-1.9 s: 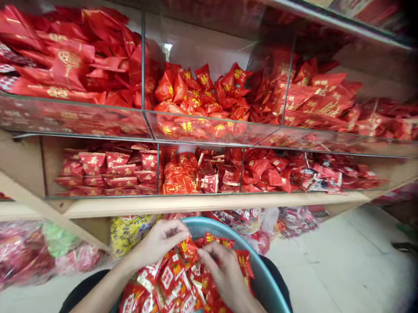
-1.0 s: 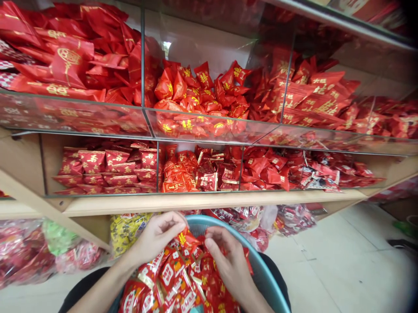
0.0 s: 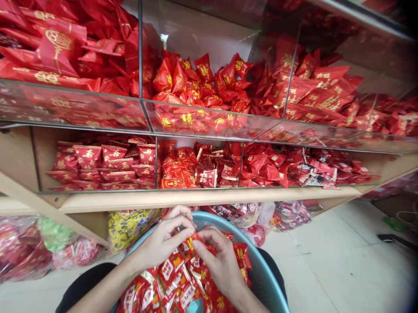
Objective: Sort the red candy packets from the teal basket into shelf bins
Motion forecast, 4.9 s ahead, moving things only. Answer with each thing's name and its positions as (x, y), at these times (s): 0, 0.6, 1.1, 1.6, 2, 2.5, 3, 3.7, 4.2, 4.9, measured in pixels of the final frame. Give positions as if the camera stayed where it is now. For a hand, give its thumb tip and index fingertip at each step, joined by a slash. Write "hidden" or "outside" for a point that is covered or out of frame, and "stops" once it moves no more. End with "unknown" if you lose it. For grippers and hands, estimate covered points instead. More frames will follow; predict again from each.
teal plastic basket: (201, 270) (201, 270) (201, 270) (198, 274) (195, 273) (195, 272) (196, 268) (200, 272) (198, 252) (197, 249)
small red candy packet with yellow print: (192, 241) (194, 242) (192, 235) (200, 231) (196, 232) (195, 231) hidden hidden hidden hidden
left hand: (192, 229)/(196, 236) (196, 233)/(194, 241) (194, 226)/(192, 233) (176, 216)/(177, 221) (173, 220)/(166, 233) (173, 220)/(166, 232) (174, 224)/(171, 236) (177, 229)/(179, 235) (168, 240)/(171, 239) (166, 238)/(168, 239)
right hand: (195, 242)/(194, 243) (199, 239)/(196, 240) (195, 246)/(194, 221) (206, 238)/(202, 222) (202, 237)/(200, 221) (199, 235)/(199, 234) (210, 235)/(209, 226) unknown

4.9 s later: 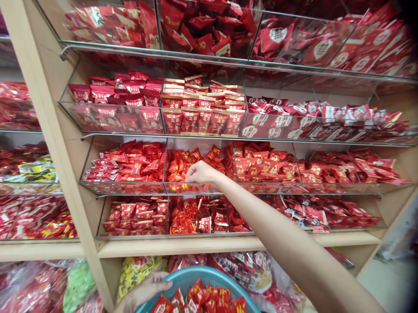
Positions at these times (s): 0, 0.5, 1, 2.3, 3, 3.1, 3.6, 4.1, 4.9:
teal plastic basket: (199, 296) (198, 298) hidden outside outside outside outside (195, 310) outside
small red candy packet with yellow print: hidden hidden (189, 167) (215, 299) (212, 306) (211, 305) hidden hidden hidden
small red candy packet with yellow print: hidden hidden hidden hidden hidden hidden hidden (185, 178) (210, 195)
right hand: (187, 181)/(187, 182) (187, 181)/(184, 179) (194, 163)/(194, 165) (224, 293)/(219, 298) (223, 306)/(217, 309) (223, 306)/(217, 308) (205, 194)/(201, 196) (187, 177)/(187, 177) (221, 193)/(218, 198)

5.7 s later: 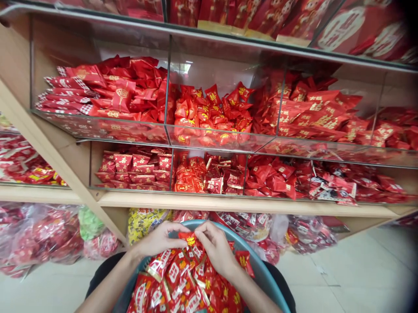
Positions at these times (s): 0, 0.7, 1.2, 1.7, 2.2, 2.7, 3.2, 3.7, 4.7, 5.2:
small red candy packet with yellow print: (187, 239) (190, 231) (190, 233) (190, 233) (194, 231) (197, 228) (194, 233) (193, 235) (197, 236) (217, 226)
left hand: (187, 244)/(192, 233) (185, 233)/(187, 228) (185, 228)/(186, 235) (183, 230)/(180, 237) (187, 234)/(186, 235) (184, 226)/(184, 230) (186, 233)/(185, 239) (185, 231)/(183, 239) (190, 238)/(183, 252) (186, 226)/(188, 234)
right hand: (198, 231)/(198, 240) (198, 231)/(198, 238) (198, 235)/(199, 246) (201, 231)/(202, 240) (204, 231)/(204, 240) (205, 228)/(205, 236) (204, 233)/(203, 242) (204, 234)/(205, 244) (205, 233)/(205, 233) (229, 224)/(225, 230)

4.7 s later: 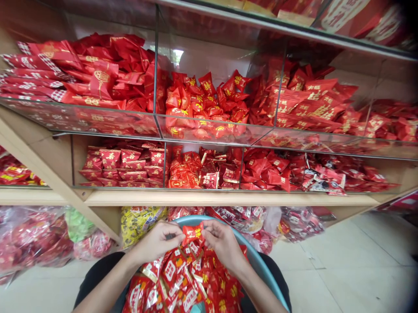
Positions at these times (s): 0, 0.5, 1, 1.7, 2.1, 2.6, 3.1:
teal plastic basket: (199, 272) (195, 274) (201, 278) (200, 278) (200, 278) (207, 281) (225, 303)
small red candy packet with yellow print: (193, 232) (213, 222) (239, 252) hidden hidden hidden hidden
left hand: (185, 235)/(178, 249) (180, 223)/(183, 231) (174, 226)/(175, 223) (176, 229)/(177, 230) (176, 227)/(175, 227) (183, 227)/(181, 232) (190, 234)/(185, 235)
right hand: (201, 229)/(201, 229) (225, 219)/(221, 225) (247, 242)/(247, 249) (238, 240)/(234, 246) (245, 242)/(241, 231) unknown

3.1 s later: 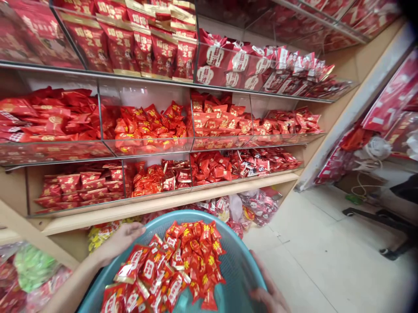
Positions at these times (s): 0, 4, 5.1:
teal plastic basket: (175, 270) hidden (275, 221)

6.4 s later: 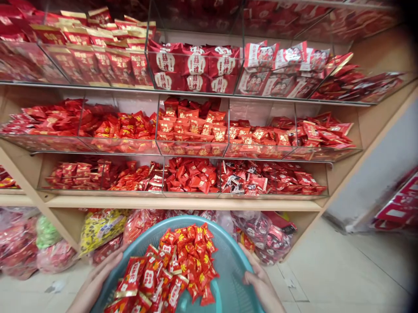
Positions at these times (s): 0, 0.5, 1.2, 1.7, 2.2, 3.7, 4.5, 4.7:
teal plastic basket: (180, 270) (172, 280) (184, 264) (180, 274) (180, 297) (174, 295) stops
red candy packet with gold emblem: hidden hidden hidden (197, 181) (197, 210) (191, 248) (194, 253) (196, 255)
left hand: (119, 255)/(127, 247) (150, 236)/(151, 241) (167, 227)/(167, 229) (161, 230)/(161, 232) (161, 233)/(160, 233) (185, 243)/(185, 251) (185, 248)/(186, 254) (187, 252)/(188, 258)
right hand: (246, 278)/(238, 242) (238, 282)/(230, 246) (224, 237)/(227, 217) (198, 188)/(198, 171) (198, 219)/(199, 196) (200, 254)/(200, 268) (206, 250)/(204, 258) (208, 249)/(206, 256)

